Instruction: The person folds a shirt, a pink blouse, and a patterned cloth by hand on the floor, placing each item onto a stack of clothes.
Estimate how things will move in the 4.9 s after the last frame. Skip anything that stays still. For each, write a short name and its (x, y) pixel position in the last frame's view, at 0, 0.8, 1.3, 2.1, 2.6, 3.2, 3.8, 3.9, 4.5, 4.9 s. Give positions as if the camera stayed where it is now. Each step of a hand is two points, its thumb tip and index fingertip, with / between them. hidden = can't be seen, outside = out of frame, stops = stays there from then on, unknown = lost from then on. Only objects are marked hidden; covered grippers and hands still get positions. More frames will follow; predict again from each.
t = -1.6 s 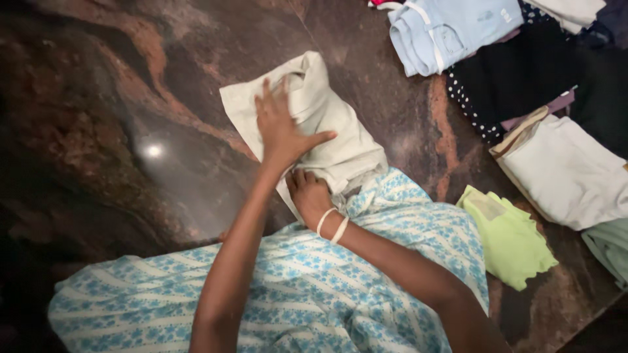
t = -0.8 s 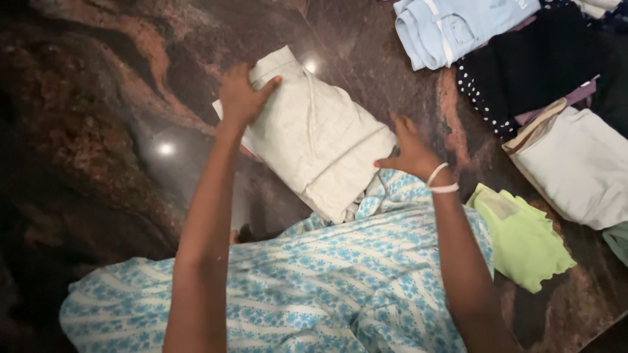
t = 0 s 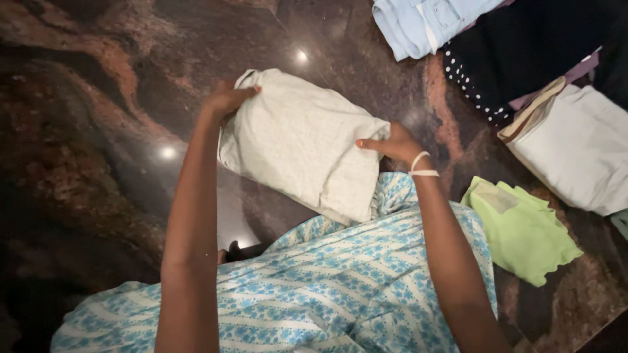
cream shirt: (302, 142) (295, 119) (292, 119) (303, 128) (299, 133) (303, 139) (304, 134) (303, 131) (311, 138) (315, 139)
left hand: (260, 96)/(246, 95) (233, 137)/(225, 131) (223, 142)/(209, 137) (285, 134)/(259, 109) (268, 154)/(240, 131) (253, 139)/(266, 137) (241, 141)/(258, 126) (238, 139)/(256, 125) (265, 147)/(250, 145) (263, 151)/(276, 146)
right hand: (364, 146)/(369, 138) (355, 135)/(358, 133) (357, 146)/(365, 136) (324, 128)/(338, 96) (357, 130)/(377, 120) (348, 135)/(343, 131) (354, 130)/(344, 133) (354, 130)/(344, 135) (360, 132)/(366, 127) (374, 127)/(363, 119)

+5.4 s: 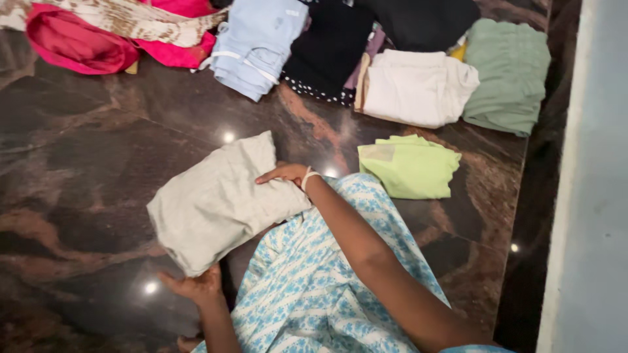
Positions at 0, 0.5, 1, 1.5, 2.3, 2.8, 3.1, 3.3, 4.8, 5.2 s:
cream shirt: (224, 201) (211, 214) (214, 206) (319, 185) (312, 192) (305, 192) (338, 234) (354, 261) (538, 73) (484, 87)
left hand: (157, 272)/(176, 240) (199, 248)/(205, 232) (181, 256)/(187, 228) (211, 218)/(244, 200) (270, 220)/(279, 221) (258, 222)/(263, 212) (285, 261)/(291, 248) (304, 294)/(313, 280) (472, 31)/(445, 0) (322, 187)/(315, 174)
right hand: (260, 180)/(257, 176) (244, 208)/(246, 197) (247, 199)/(243, 186) (347, 174)/(345, 162) (339, 189)/(336, 162) (343, 186)/(353, 167) (387, 239)/(388, 208) (409, 266)/(402, 237) (512, 113)/(511, 120) (497, 159)/(495, 153)

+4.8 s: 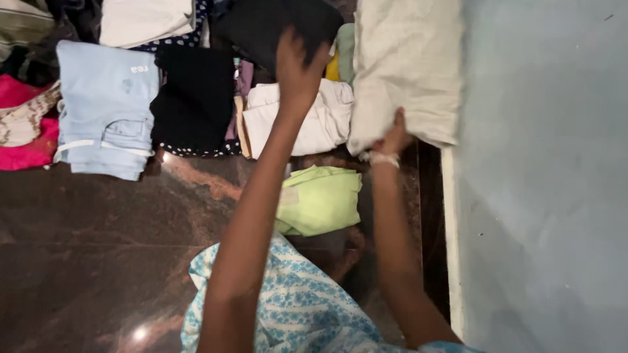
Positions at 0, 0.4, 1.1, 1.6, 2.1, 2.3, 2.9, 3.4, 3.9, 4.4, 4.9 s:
cream shirt: (407, 69) outside stops
pink blouse: (25, 132) (25, 132) (25, 132) (25, 132) (25, 132) (29, 100) (44, 255) (135, 247) (161, 217) (147, 263) (169, 251)
left hand: (326, 54)/(293, 27) (239, 237)/(229, 224) (108, 319)/(64, 323) (27, 338)/outside (33, 320)/outside (30, 320)/outside (35, 329)/outside (64, 326)/outside outside outside outside
right hand: (398, 110)/(400, 114) (400, 152)/(398, 145) (103, 286)/(87, 253) (37, 292)/(20, 259) (10, 198)/outside (15, 170)/outside (99, 336)/(87, 337) outside (133, 177)/(126, 158) (89, 206)/(58, 199) (164, 307)/(149, 313)

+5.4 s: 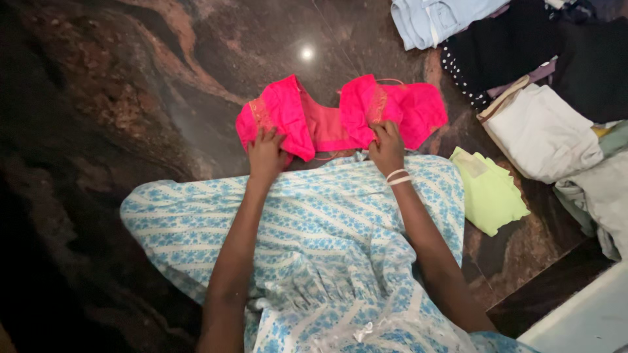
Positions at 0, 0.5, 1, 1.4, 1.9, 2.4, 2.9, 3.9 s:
pink blouse: (336, 123) (328, 171) hidden hidden hidden hidden (336, 98) (322, 102)
left hand: (286, 155)/(284, 133) (283, 114)/(293, 101) (320, 145)/(318, 100) (340, 104)/(333, 90) (305, 86)/(329, 66) outside outside (236, 52)/(237, 43)
right hand: (375, 143)/(372, 127) (371, 128)/(361, 120) (344, 110)/(343, 101) (355, 118)/(361, 64) (357, 69)/(357, 49) (429, 115)/(415, 34) (453, 6)/outside (428, 62)/(421, 50)

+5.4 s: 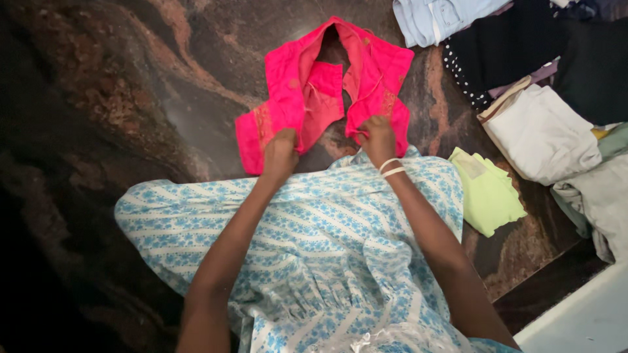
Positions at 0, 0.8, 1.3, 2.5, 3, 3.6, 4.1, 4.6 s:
pink blouse: (322, 93) (320, 93) (320, 95) (302, 134) (317, 61) (335, 53) (373, 73) (360, 93)
left hand: (291, 149)/(292, 143) (283, 142)/(290, 140) (294, 149)/(285, 140) (238, 7)/outside outside outside (357, 14)/outside (372, 45)/outside
right hand: (360, 136)/(362, 130) (352, 152)/(351, 142) (353, 149)/(355, 138) (472, 68)/(479, 43) (370, 13)/outside (373, 42)/(370, 11) (432, 89)/(434, 19) (391, 34)/(411, 22)

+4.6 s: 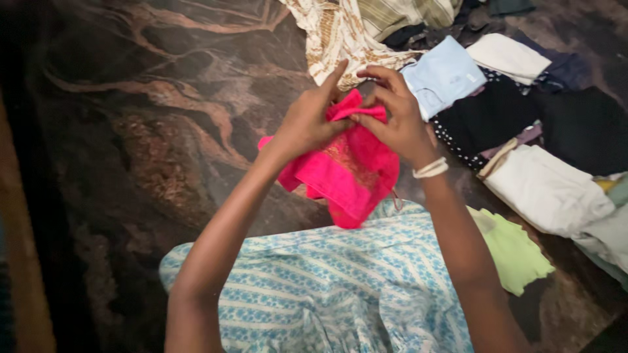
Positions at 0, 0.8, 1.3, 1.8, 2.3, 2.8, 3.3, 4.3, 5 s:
pink blouse: (341, 162) (350, 155) (321, 157) (378, 124) (397, 139) (444, 150) (419, 132) (463, 132) (344, 120)
left hand: (346, 127)/(342, 58) (312, 119)/(312, 110) (306, 118)/(284, 86) (367, 182)/(342, 150) (376, 175)/(370, 167) (399, 197)/(398, 183) (389, 183)/(386, 176) (384, 209)/(393, 185) (281, 125)/(287, 108)
right hand: (356, 118)/(368, 109) (350, 126)/(359, 111) (322, 125)/(319, 113) (404, 63)/(403, 53) (390, 141)/(389, 133) (395, 156)/(396, 150) (413, 129)/(417, 126) (449, 145)/(444, 127) (410, 109)/(411, 106)

